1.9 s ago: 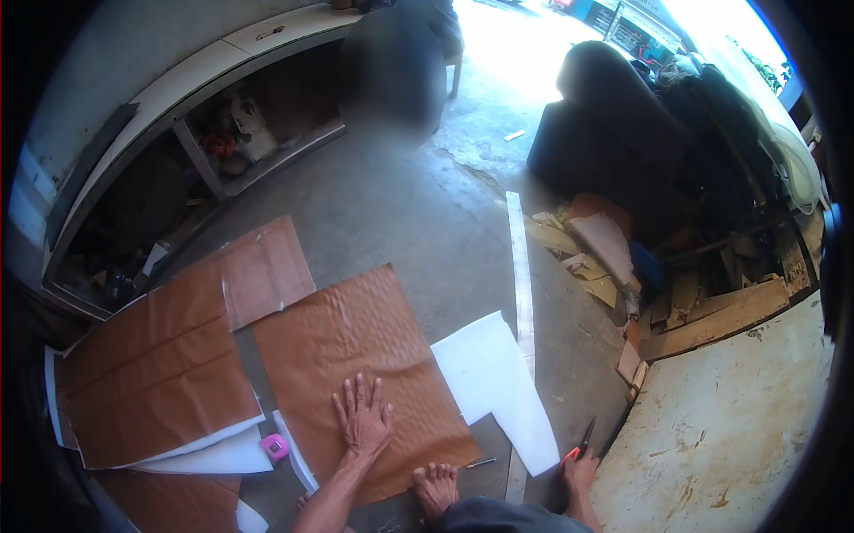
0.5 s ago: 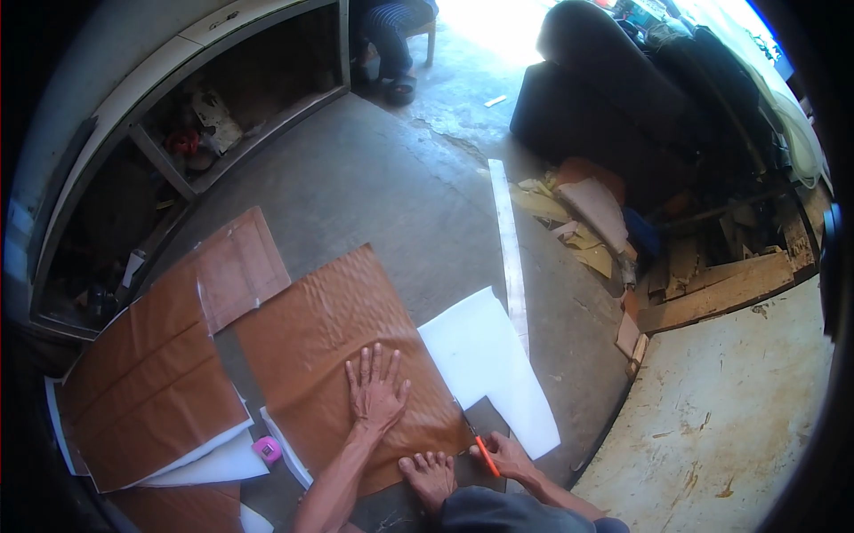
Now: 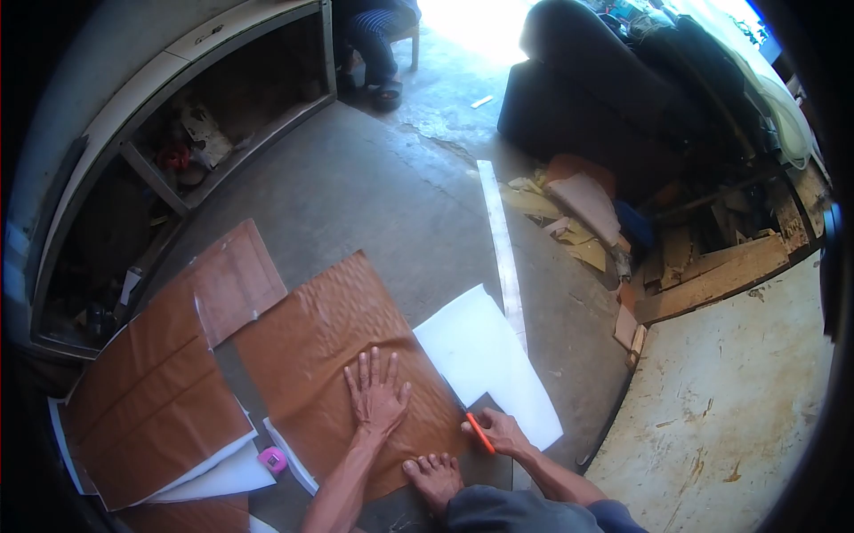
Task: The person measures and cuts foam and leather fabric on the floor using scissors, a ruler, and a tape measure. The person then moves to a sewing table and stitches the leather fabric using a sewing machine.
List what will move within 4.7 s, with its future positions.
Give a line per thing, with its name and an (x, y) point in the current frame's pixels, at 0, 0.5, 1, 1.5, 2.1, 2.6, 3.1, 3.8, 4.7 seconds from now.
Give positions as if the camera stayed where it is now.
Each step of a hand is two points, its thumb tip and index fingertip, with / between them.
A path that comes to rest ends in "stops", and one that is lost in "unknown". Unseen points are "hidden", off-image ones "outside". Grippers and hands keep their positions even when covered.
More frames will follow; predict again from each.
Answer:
orange-handled scissors: (476, 428) (470, 414) (460, 394) (451, 385) (493, 355) (470, 406) (460, 440) (461, 462) (435, 449)
square brown leather panel: hidden (347, 372) hidden hidden (353, 375) (384, 338) (375, 331) stops
L-shaped white foam piece: (490, 357) (490, 357) (490, 357) (490, 357) (535, 342) (578, 361) stops
narrow white foam strip: (290, 456) (290, 456) (290, 456) (290, 456) (290, 456) (290, 456) (373, 419) (381, 421) (381, 426)
right hand: (464, 427)/(478, 428) (453, 411)/(470, 413) (443, 395)/(462, 396) (435, 383)/(454, 385) (485, 343)/(500, 359) (469, 403)/(483, 401) (462, 435)/(476, 428) (457, 465)/(468, 455) (429, 451)/(431, 439)

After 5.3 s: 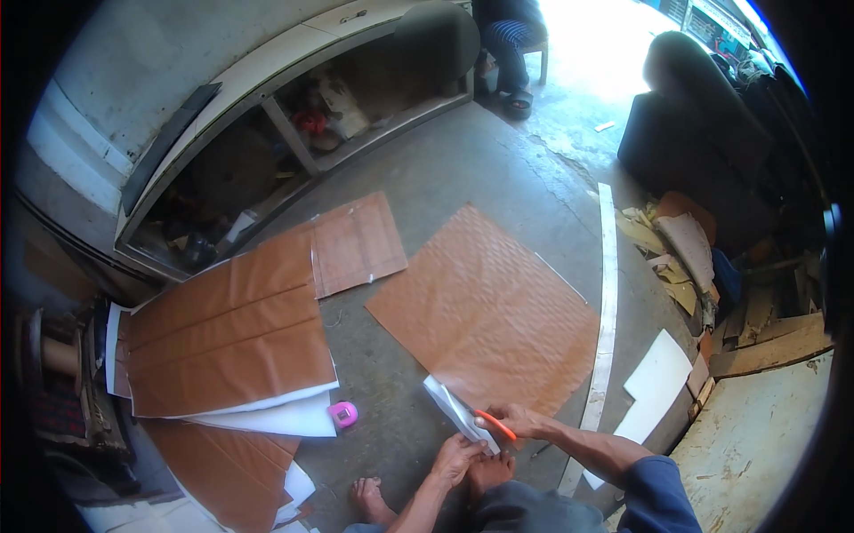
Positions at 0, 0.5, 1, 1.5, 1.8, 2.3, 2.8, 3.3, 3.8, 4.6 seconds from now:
orange-handled scissors: (490, 421) (469, 407) (561, 451) (571, 464) stops
square brown leather panel: (484, 317) (484, 317) (484, 317) (484, 317) (484, 317) (482, 321) (478, 314) (485, 318) (494, 321) (474, 357)
L-shaped white foam piece: (650, 393) (650, 393) (650, 393) (643, 378) (533, 307) (141, 265) (74, 280) (230, 77) stops
narrow white foam strip: (459, 413) (475, 447) (507, 394) (572, 380) (503, 349) (142, 365) (56, 336) (210, 108) (210, 108) hidden
left hand: (485, 442)/(483, 430) (485, 481)/(492, 474) (495, 444)/(503, 429) (545, 427)/(545, 411) (515, 400)/(504, 380) (147, 364)/(141, 349) (63, 262)/(56, 272) (364, 246)/(349, 224) (475, 356)/(460, 341) (496, 289)/(496, 269)
right hand: (477, 421)/(484, 421) (455, 409)/(464, 410) (573, 457)/(587, 453) (626, 411)/(629, 410) (528, 399)/(519, 370) (519, 407)/(525, 385) (535, 401)/(544, 385) (536, 414)/(560, 401) (551, 457)/(576, 437) (553, 502)/(565, 489)

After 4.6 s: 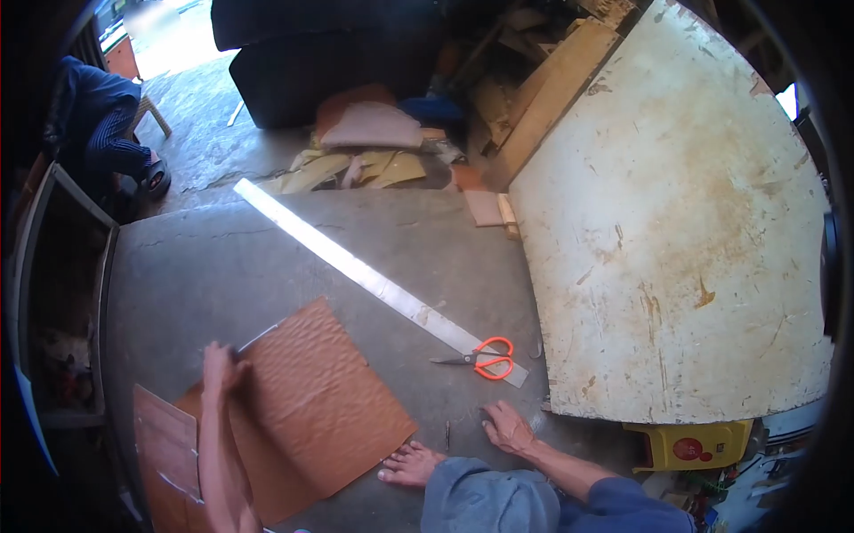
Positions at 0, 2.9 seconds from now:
orange-handled scissors: (480, 358) (754, 444)
right hand: (486, 428)/(481, 410) (807, 388)/(800, 391)

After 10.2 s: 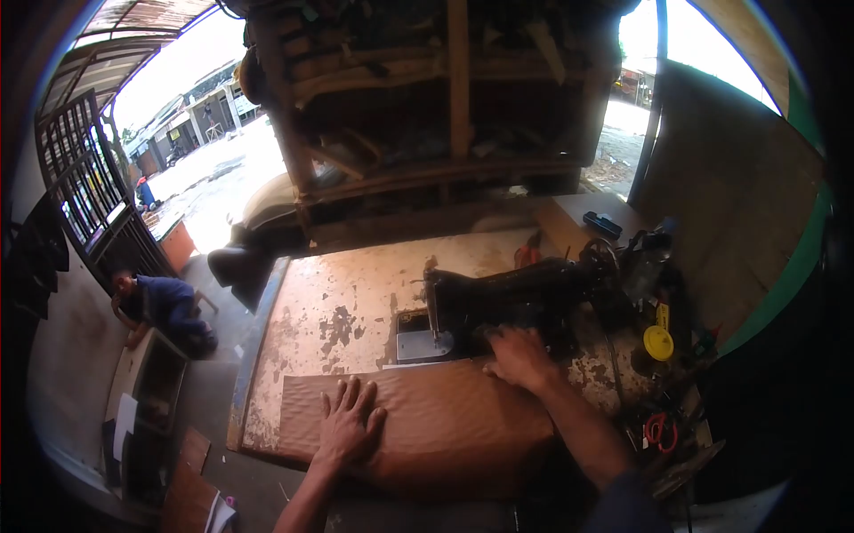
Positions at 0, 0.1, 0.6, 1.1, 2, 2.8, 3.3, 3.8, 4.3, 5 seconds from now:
square brown leather panel: (416, 424) (400, 424) (397, 424) (400, 421) (405, 419) (398, 417) (399, 416) (393, 412) (390, 413) (386, 404)
left hand: (376, 408)/(366, 382) (362, 408)/(351, 382) (427, 388)/(420, 359) (418, 373)/(407, 347) (403, 358)/(396, 356) (437, 375)/(432, 346) (435, 374)/(429, 345) unknown
right hand: (476, 380)/(485, 351) (464, 383)/(473, 345) (449, 402)/(457, 365) (455, 368)/(466, 338) (472, 348)/(478, 337) (475, 350)/(488, 324) (442, 375)/(446, 346) (446, 367)/(446, 342) (467, 331)/(462, 316) (444, 307)/(442, 295)

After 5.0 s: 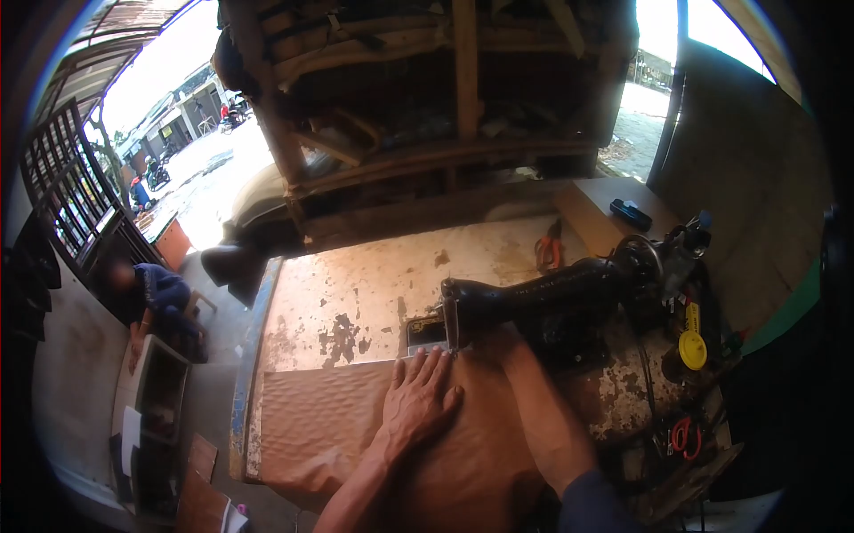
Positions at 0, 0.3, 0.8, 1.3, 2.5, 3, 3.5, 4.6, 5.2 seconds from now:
square brown leather panel: (400, 432) (403, 429) (415, 427) (416, 427) hidden (396, 444) hidden (404, 446) (412, 454)
small green bottle with red nozzle: hidden hidden hidden hidden (578, 414) (479, 378) (478, 375) (618, 383) (618, 383)
left hand: (458, 388)/(442, 352) (458, 386)/(442, 349) (457, 377)/(440, 341) (392, 443)/(376, 409) unknown
right hand: (461, 313)/(457, 298) (471, 303)/(463, 294) (533, 378)/(528, 376) (703, 290)/(710, 282) (568, 426)/(594, 386) (478, 388)/(487, 362) (477, 385)/(487, 367) (541, 483)/(556, 473) (527, 502)/(539, 482)

